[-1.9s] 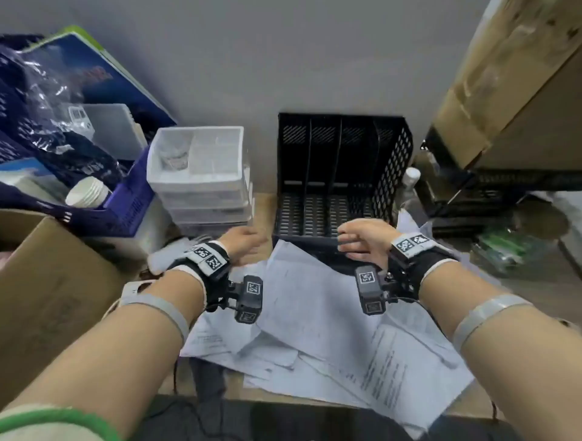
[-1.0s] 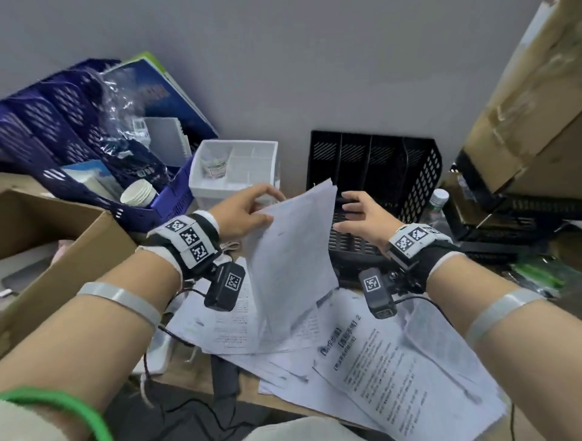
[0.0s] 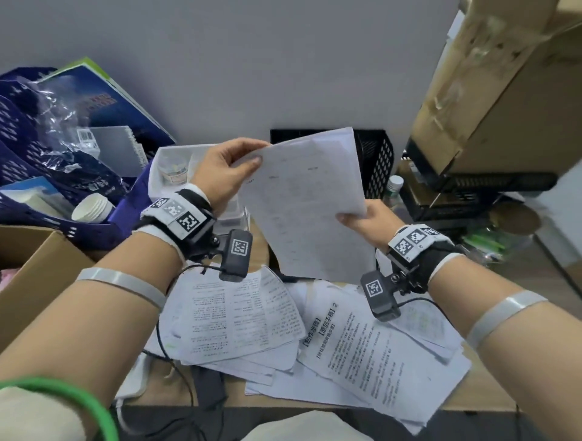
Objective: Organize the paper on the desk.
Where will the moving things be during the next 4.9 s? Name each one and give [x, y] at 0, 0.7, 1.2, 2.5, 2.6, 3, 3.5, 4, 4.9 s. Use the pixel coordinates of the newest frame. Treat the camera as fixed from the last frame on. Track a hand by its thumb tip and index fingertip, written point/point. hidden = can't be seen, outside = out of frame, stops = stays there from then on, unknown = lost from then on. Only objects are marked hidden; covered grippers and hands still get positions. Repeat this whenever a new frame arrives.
faintly printed form sheets: [309, 205] [158, 214] [122, 224] [119, 218] [143, 221] [240, 242] [255, 271] [304, 262] [514, 341]
sheet with columns of dense text: [238, 316] [238, 316] [231, 254] [242, 292] [242, 297] [211, 279] stops
paper stack with pink marks: [250, 366] [250, 366] [250, 366] [227, 337] [215, 346] [242, 359] stops
sheet with bold Chinese headings: [373, 355] [373, 355] [373, 355] [373, 355] [373, 355] [359, 352] [364, 355] [401, 405] [401, 405]
sheet with yellow highlights: [427, 323] [427, 323] [427, 323] [427, 323] [427, 323] [427, 323] [427, 323] [427, 323] [449, 273]
left hand: [263, 161]/[270, 147] [148, 241]/[144, 236] [116, 257]/[112, 254] [123, 249]/[120, 243] [143, 251]/[140, 243] [227, 264]/[227, 258] [236, 286]/[235, 280] [282, 274]/[283, 266] [402, 294]/[388, 293]
right hand: [335, 215]/[343, 221] [280, 315]/[301, 303] [291, 279]/[285, 274] [225, 323]/[229, 328] [240, 327]/[241, 327] [318, 415]/[298, 345] [332, 403]/[304, 362] [359, 296]/[362, 288] [531, 376]/[530, 381]

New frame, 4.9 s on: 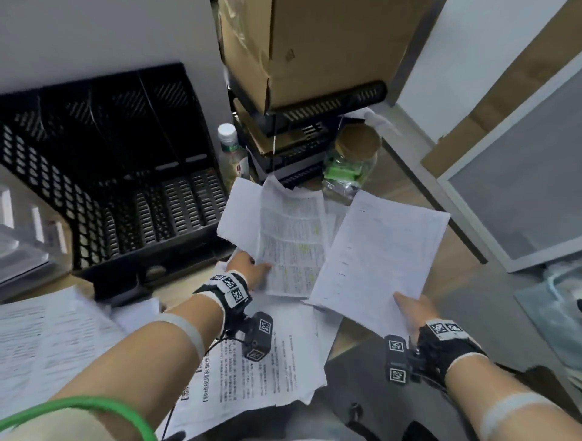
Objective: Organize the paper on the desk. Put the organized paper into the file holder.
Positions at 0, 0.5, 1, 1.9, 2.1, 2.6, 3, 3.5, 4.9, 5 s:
faintly printed form sheets: [380, 262] [372, 251] [370, 287] [333, 259] [326, 252] [320, 238] [265, 216] [242, 265] [147, 112] [163, 103]
sheet with yellow highlights: [293, 238] [226, 250] [225, 309] hidden hidden hidden hidden hidden hidden hidden
sheets with a dark stripe: [333, 223] [333, 223] [333, 223] [289, 233] [293, 228] hidden hidden hidden hidden hidden
left hand: [270, 263]/[259, 265] [179, 246]/[177, 259] [170, 291]/[200, 296] [275, 254]/[263, 237] [287, 243]/[270, 234] [277, 245]/[283, 238] [233, 236]/[233, 232] [219, 280]/[219, 276] [179, 241]/[146, 176] [197, 228]/[160, 171]
right hand: [392, 296]/[394, 297] [371, 289]/[374, 293] [386, 327]/[391, 328] [356, 284]/[358, 282] [351, 275]/[347, 273] [344, 249]/[366, 242] [308, 223]/[309, 211] [279, 274]/[277, 264] [142, 114]/[155, 102] [165, 108]/[172, 100]

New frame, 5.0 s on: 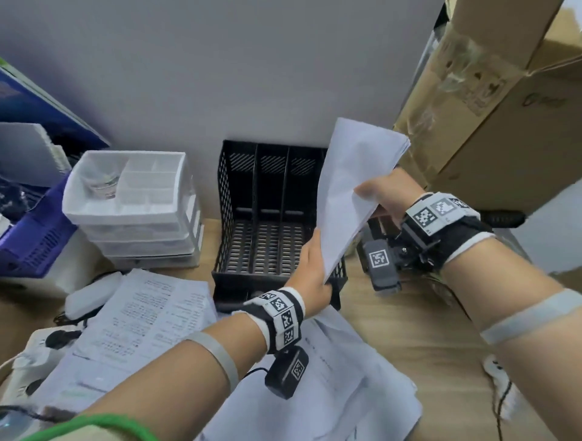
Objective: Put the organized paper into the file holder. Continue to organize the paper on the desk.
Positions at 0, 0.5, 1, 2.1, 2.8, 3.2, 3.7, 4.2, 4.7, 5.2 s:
faintly printed form sheets: [353, 186] [362, 187] [384, 188] [335, 213] [339, 228] stops
sheet with yellow highlights: hidden hidden hidden hidden hidden hidden [339, 417] [320, 390] [308, 402] [347, 375]
creased letter with short text: [291, 391] [291, 391] [291, 391] [291, 391] [299, 411] [297, 392] [259, 316] [217, 306] [226, 299] [241, 289]
left hand: [328, 282]/[319, 228] [345, 281]/[333, 227] [355, 295]/[346, 234] [336, 258]/[330, 256] [275, 375]/[260, 354] [272, 349]/[278, 342] [235, 301]/[237, 297] [197, 301]/[197, 299] [202, 294]/[204, 294] [219, 286]/[219, 282]
right hand: [356, 192]/[357, 186] [373, 190]/[372, 179] [392, 203]/[392, 199] [342, 240]/[340, 239] [346, 399]/[351, 413] [351, 406]/[345, 392] [340, 420]/[341, 395] outside/[309, 404] [346, 432]/outside [430, 400]/[422, 390]

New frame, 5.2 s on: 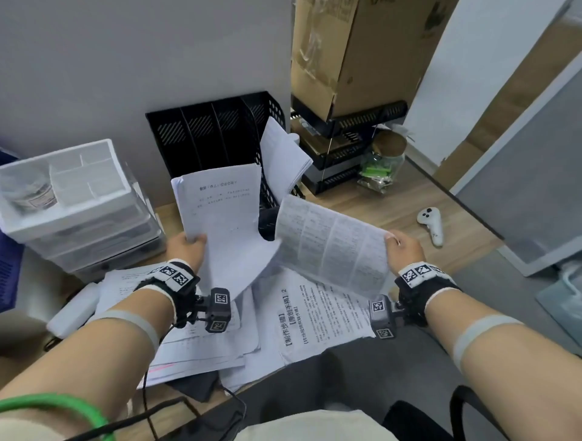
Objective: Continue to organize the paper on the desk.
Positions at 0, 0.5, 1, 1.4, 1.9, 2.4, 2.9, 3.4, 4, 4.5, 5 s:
sheet with columns of dense text: [132, 284] [132, 284] [132, 284] [132, 284] [167, 298] [168, 302] [126, 305] [134, 339] [42, 331] stops
paper stack with pink marks: [191, 359] [191, 359] [191, 359] [191, 359] [191, 359] [172, 357] [131, 360] [159, 370] [66, 351] stops
sheet with bold Chinese headings: [323, 314] [323, 314] [323, 314] [323, 314] [323, 314] [323, 314] [323, 314] [323, 314] [313, 316] [326, 295] [342, 285]
sheet with yellow highlights: [332, 246] [368, 227] [334, 245] stops
creased letter with short text: [226, 227] [239, 238] [237, 271] [269, 278] [278, 278] [273, 261] [241, 272] [265, 246] [207, 273] [171, 304] [172, 309]
contract with title page: [255, 364] [255, 364] [255, 364] [255, 364] [255, 364] [255, 364] [255, 364] [255, 364] [255, 364] [255, 364] [265, 304]
left hand: [204, 236]/[202, 236] [213, 241]/[210, 238] [209, 270]/[211, 268] [152, 310]/[152, 299] [115, 327]/[111, 324] [135, 335]/[121, 322] [81, 351]/[89, 336] [88, 303]/[72, 292] [177, 285]/[181, 287] [134, 327]/[139, 321] [136, 329]/[140, 325]
right hand: [390, 235]/[383, 236] [417, 245]/[423, 238] [275, 261]/[281, 250] [301, 257]/[291, 256] [312, 260]/[303, 256] [307, 249]/[303, 247] [274, 251]/[267, 242] [298, 233]/[292, 235] [279, 300]/[279, 291] [279, 374]/[252, 318] [281, 347]/[269, 306]

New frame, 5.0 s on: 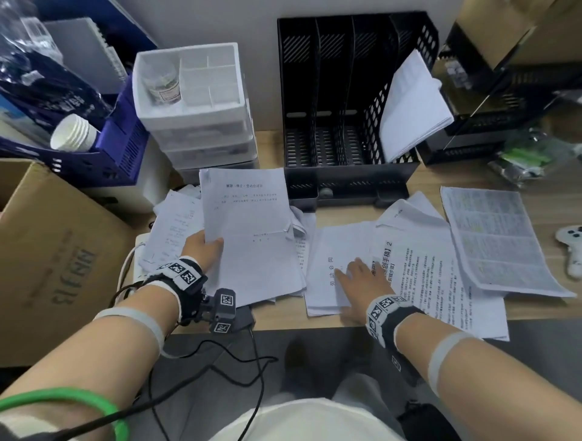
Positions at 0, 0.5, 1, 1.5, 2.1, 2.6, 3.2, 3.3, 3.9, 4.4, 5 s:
sheet with bold Chinese headings: [432, 277] [436, 282] [441, 282] [438, 244] [438, 244] [438, 244] [438, 244] [438, 244] [438, 244] [438, 244] [448, 226]
creased letter with short text: [253, 235] [256, 250] [254, 249] [260, 217] [290, 183] hidden hidden hidden hidden hidden hidden
contract with title page: [338, 264] [342, 261] [345, 254] [361, 209] [302, 220] [340, 184] [370, 216] [382, 213] [440, 298] [450, 304] [449, 304]
instruction sheet with warning symbols: [409, 214] [409, 214] [409, 214] [409, 214] [409, 214] [409, 214] [409, 214] [409, 214] [409, 214] [441, 212] [428, 220]
left hand: [219, 240]/[223, 237] [224, 253]/[226, 252] [223, 252]/[227, 250] [233, 224]/[240, 207] [311, 226]/[307, 189] [310, 191]/[305, 186] [339, 227]/[339, 220] [346, 221]/[343, 221] [389, 268]/[376, 251] [425, 253]/[423, 257] [390, 243]/[386, 238]
right hand: [339, 309]/[338, 266] [344, 311]/[334, 274] [356, 290]/[333, 267] [376, 205]/[373, 194] [277, 171]/[301, 158] [366, 190]/[368, 175] [395, 238]/[396, 232] [408, 230]/[407, 231] [475, 288]/[474, 288] [470, 288]/[469, 277] [478, 287]/[469, 280]

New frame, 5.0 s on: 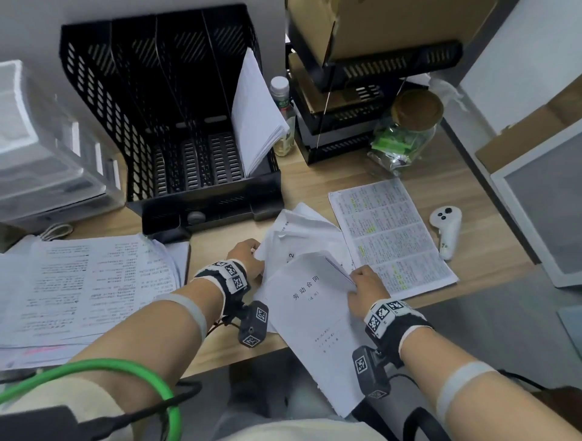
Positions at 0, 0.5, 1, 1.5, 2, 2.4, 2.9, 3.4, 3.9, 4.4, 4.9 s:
sheet with bold Chinese headings: [296, 246] [229, 258] [124, 320] [190, 324] stops
sheet with yellow highlights: [389, 238] [389, 238] [389, 238] [389, 238] [389, 238] [389, 238] [389, 238] [389, 238] [389, 238] [389, 238] [376, 230]
contract with title page: [316, 323] [316, 315] [205, 293] [133, 252] [113, 194] [137, 192] [225, 204] [226, 251] [336, 284] [305, 288] [267, 258]
instruction sheet with warning symbols: [305, 227] [242, 191] [129, 193] [25, 149] outside outside [79, 218] [78, 251] stops
left hand: [266, 261]/[263, 256] [201, 218]/[200, 225] [33, 176]/[55, 176] outside outside outside outside [157, 209]/[168, 207] [218, 232]/[226, 227] [278, 273]/[282, 266] [234, 245]/[235, 246]
right hand: [356, 291]/[350, 283] [352, 286]/[343, 282] [242, 259]/[230, 266] [171, 218]/[167, 230] [149, 155]/[147, 159] [170, 151]/[169, 146] [258, 198]/[267, 184] [273, 234]/[277, 214] [383, 293]/[381, 276] [345, 274]/[343, 267] [389, 284]/[380, 267]

